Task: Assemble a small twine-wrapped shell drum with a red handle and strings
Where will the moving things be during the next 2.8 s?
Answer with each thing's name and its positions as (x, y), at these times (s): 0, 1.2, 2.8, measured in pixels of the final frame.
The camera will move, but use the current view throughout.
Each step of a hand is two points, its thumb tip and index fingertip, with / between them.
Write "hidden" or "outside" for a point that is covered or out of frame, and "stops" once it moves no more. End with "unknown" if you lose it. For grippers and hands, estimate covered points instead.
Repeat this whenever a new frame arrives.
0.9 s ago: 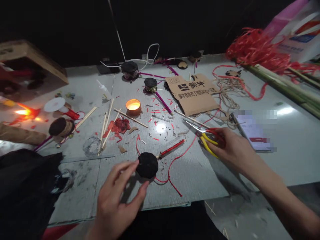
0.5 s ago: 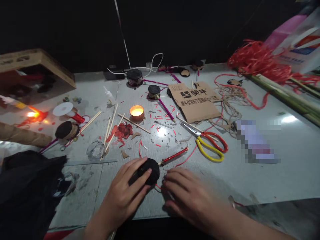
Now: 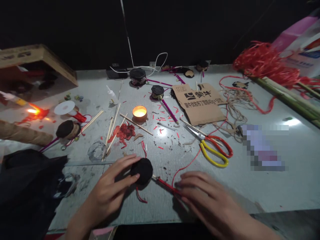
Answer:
small black drum with red handle and strings: (142, 172) (158, 159) (159, 160)
left hand: (126, 179)/(143, 177) (138, 168)/(138, 165) unknown
right hand: (185, 197)/(176, 193) (184, 182)/(186, 190) (194, 154)/(195, 161)

